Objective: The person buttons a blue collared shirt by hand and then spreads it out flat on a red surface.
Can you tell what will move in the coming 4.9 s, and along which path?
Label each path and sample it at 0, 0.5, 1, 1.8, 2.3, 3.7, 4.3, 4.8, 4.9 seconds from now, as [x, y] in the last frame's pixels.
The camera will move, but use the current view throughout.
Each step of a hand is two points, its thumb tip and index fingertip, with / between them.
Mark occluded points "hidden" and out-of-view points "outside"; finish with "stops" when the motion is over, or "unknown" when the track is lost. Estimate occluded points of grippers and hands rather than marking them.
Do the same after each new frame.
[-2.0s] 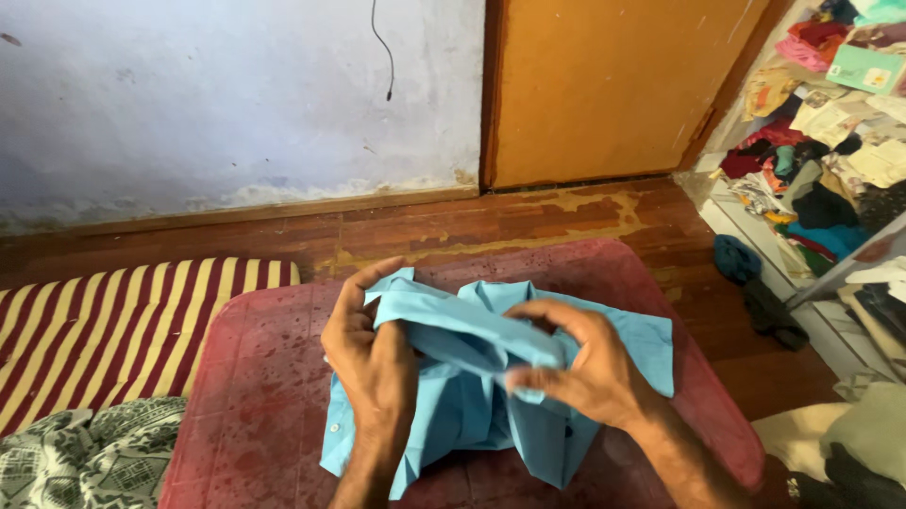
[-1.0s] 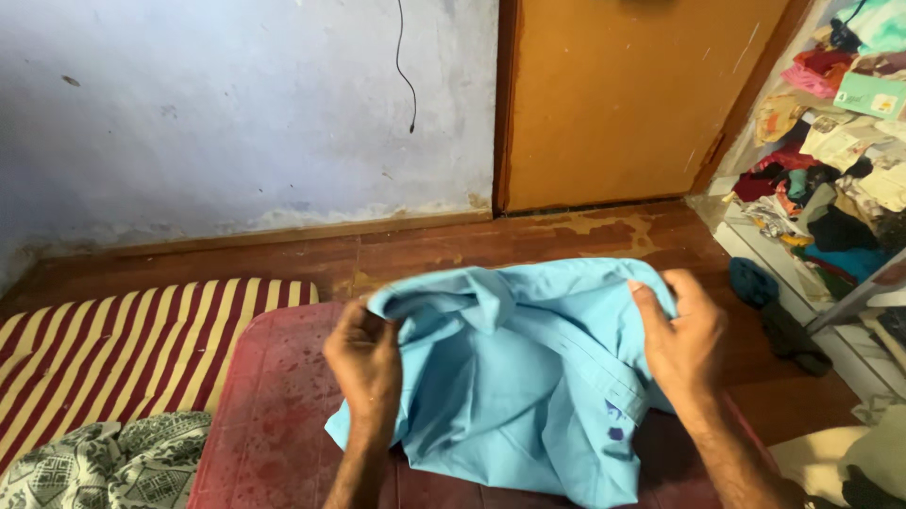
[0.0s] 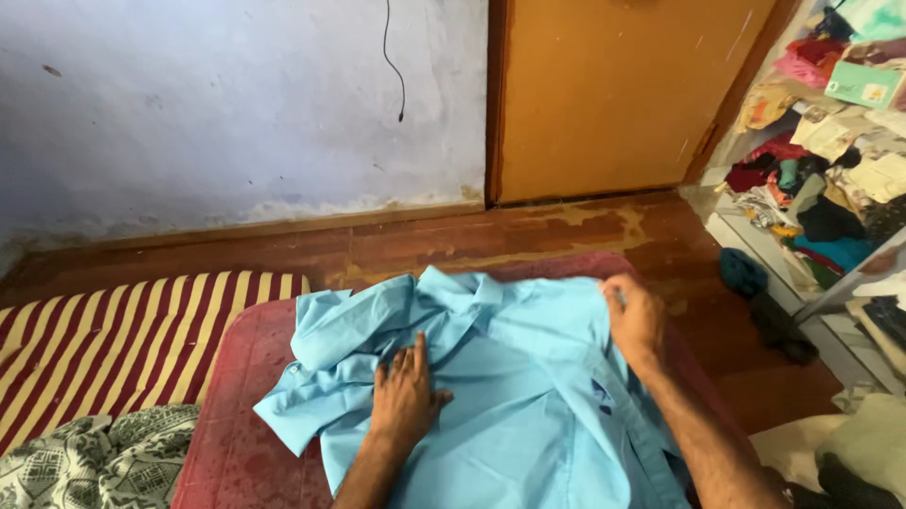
light blue collared shirt: [495, 396] [498, 402] [482, 402] [479, 422] [445, 376] [477, 419] [427, 377] [466, 402] [463, 400]
left hand: [447, 392]/[413, 334] [446, 395]/[451, 380] [460, 429]/[459, 409] [366, 357]/[357, 320] [184, 298]/[184, 298] [314, 355]/[308, 312] [168, 335]/[173, 338] [471, 383]/[473, 351] [455, 377]/[455, 352]
right hand: [603, 287]/[606, 285] [544, 360]/[549, 338] [490, 415]/[518, 420] [525, 335]/[542, 289] [563, 254]/[580, 244] [582, 319]/[568, 302] [586, 258]/[592, 248] [572, 269]/[570, 262] [588, 255]/[581, 250]

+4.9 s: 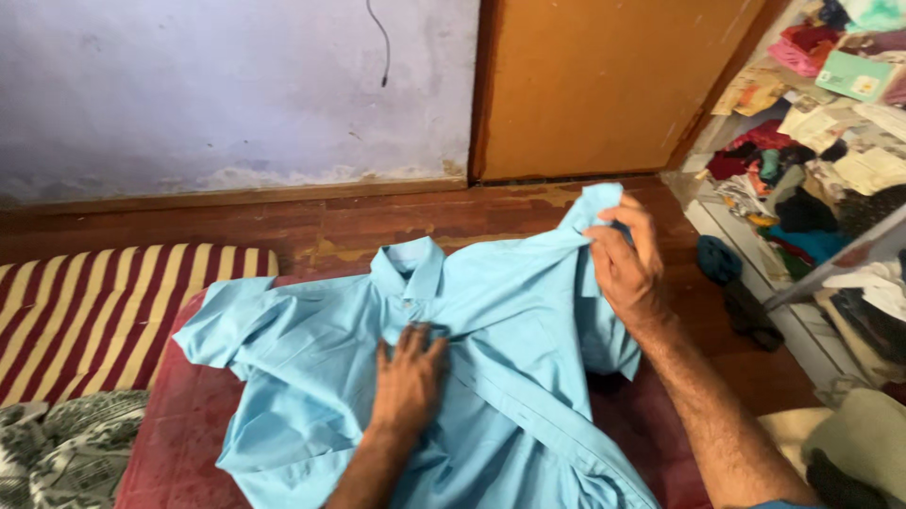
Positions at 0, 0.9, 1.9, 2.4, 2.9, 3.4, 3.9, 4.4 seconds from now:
light blue collared shirt: [453, 389] [418, 395] [398, 398] [395, 380] [404, 385] [405, 367] [413, 364] [417, 376]
left hand: [443, 361]/[443, 334] [505, 386]/[483, 328] [479, 366]/[466, 321] [470, 362]/[458, 319] [500, 350]/[480, 319] [487, 290]/[464, 260] [515, 266]/[512, 260] [557, 305]/[560, 284]
right hand: [598, 234]/[593, 229] [667, 259]/[659, 245] [632, 294]/[626, 266] [649, 287]/[671, 257] [624, 258]/[616, 252] [641, 277]/[670, 248] [655, 375]/[644, 339] [615, 312]/[598, 305]

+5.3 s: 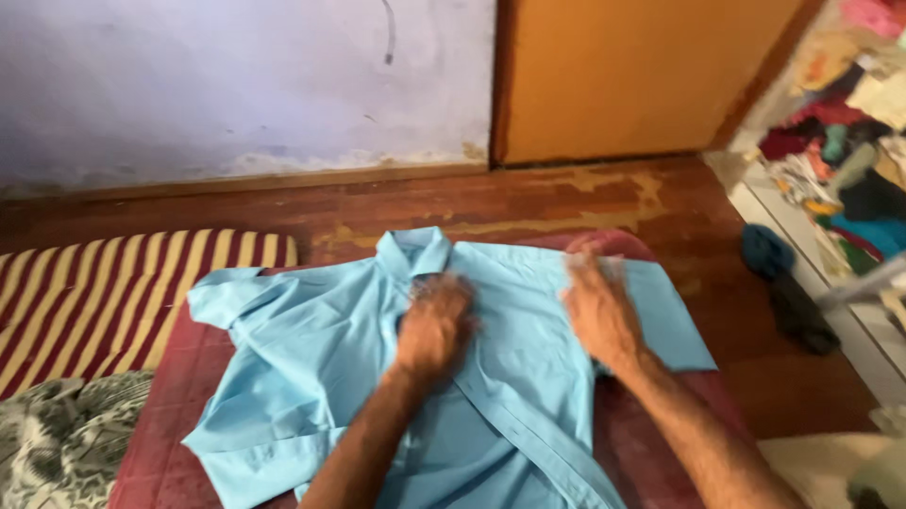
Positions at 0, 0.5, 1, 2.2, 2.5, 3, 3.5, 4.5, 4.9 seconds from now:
light blue collared shirt: [439, 382] [439, 375] [444, 375] [482, 377] [475, 375] [467, 382] [472, 383] [468, 379] [475, 382]
left hand: [478, 326]/[470, 290] [477, 403]/[504, 370] [470, 390]/[484, 381] [443, 400]/[436, 386] [277, 331]/[264, 282] [233, 289]/[225, 289] [334, 340]/[314, 317] [233, 401]/[214, 353] [154, 308]/[141, 322]
right hand: [559, 292]/[567, 255] [589, 302]/[597, 271] [633, 343]/[633, 339] [469, 378]/[455, 339] [463, 370]/[459, 336] [443, 402]/[430, 360] [376, 369]/[361, 333] [368, 328]/[366, 298] [355, 334]/[363, 298]

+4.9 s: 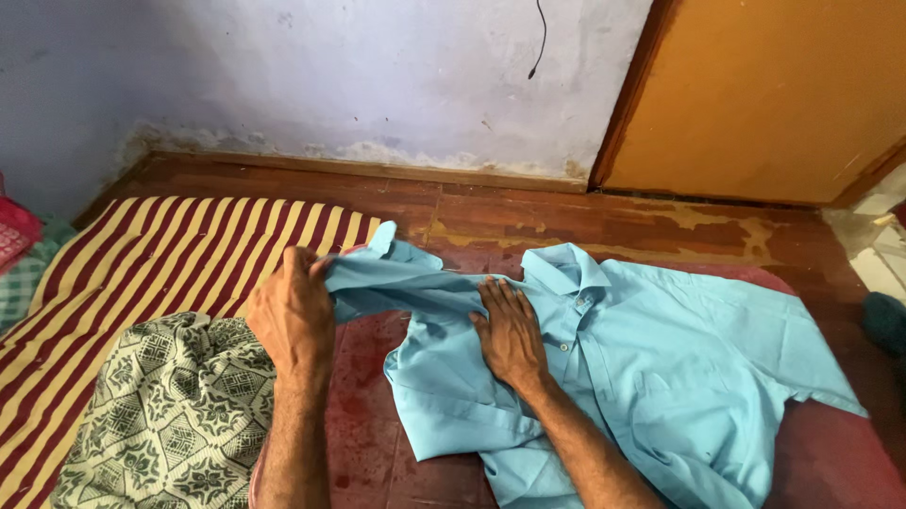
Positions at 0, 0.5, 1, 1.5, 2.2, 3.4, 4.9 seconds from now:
light blue collared shirt: [595, 385] [592, 383] [593, 387] [590, 385] [593, 380] [595, 380] [568, 380]
left hand: [324, 256]/[309, 267] [391, 324]/[368, 271] [284, 313]/[282, 303] [268, 310]/[253, 265] [307, 297]/[315, 291] [373, 314]/[372, 301] [347, 286]/[356, 262]
right hand: [474, 315]/[484, 284] [476, 314]/[488, 284] [487, 312]/[497, 283] [485, 310]/[499, 283] [477, 305]/[496, 276] [492, 306]/[498, 277] [484, 268]/[478, 250]

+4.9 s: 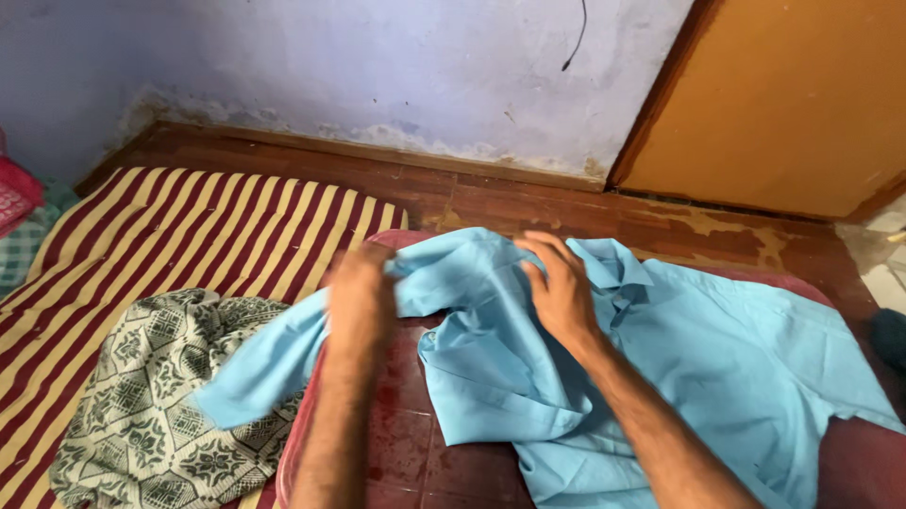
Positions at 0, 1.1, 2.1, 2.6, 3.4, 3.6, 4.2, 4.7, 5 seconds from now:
left hand: [380, 271]/[391, 248] [571, 396]/[549, 359] [503, 359]/[508, 312] [418, 320]/[398, 289] [433, 315]/[417, 301] [441, 313]/[417, 300] [437, 326]/[413, 305] [492, 330]/[489, 302] [589, 393]/[583, 343]
right hand: [524, 263]/[519, 243] [610, 286]/[638, 259] [620, 290]/[636, 267] [509, 438]/[500, 412] [568, 431]/[559, 433] outside/[509, 501] [657, 439]/[639, 445] outside/[575, 485] outside

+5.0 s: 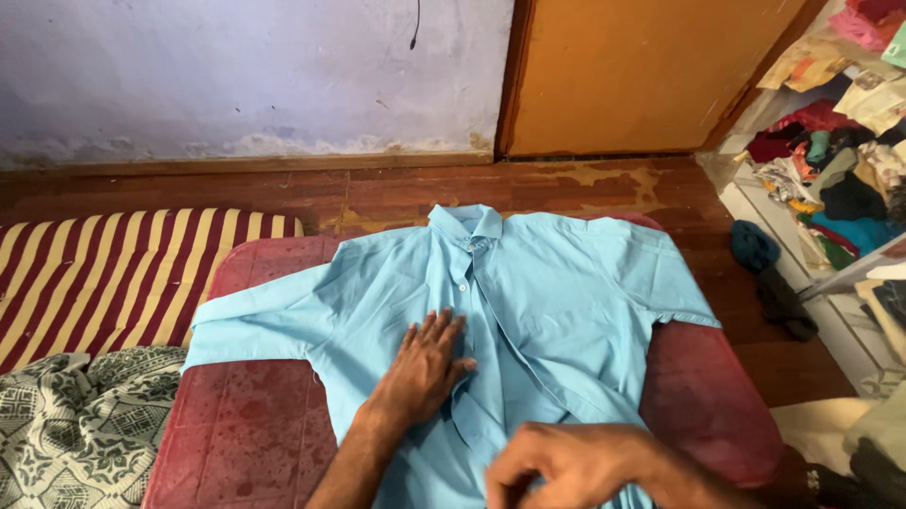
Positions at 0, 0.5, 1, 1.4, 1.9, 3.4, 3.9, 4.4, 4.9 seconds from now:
light blue collared shirt: [481, 356] [481, 353] [479, 353] [490, 356] [480, 362] [496, 351] [474, 315] [479, 320] [472, 341]
left hand: [472, 360]/[459, 314] [434, 324]/[421, 285] [490, 394]/[438, 379] [499, 382]/[476, 379] [491, 408]/[473, 385] [411, 288]/[405, 248] [366, 193]/[362, 175] [479, 306]/[448, 267] [481, 391]/[459, 382]
right hand: [517, 506]/[508, 504] [508, 373]/[492, 328] [547, 391]/[551, 361] [534, 366]/[531, 331] [528, 487]/[535, 469] [538, 287]/[541, 253] [537, 180]/[546, 183] [502, 306]/[511, 271] [517, 481]/[501, 423]

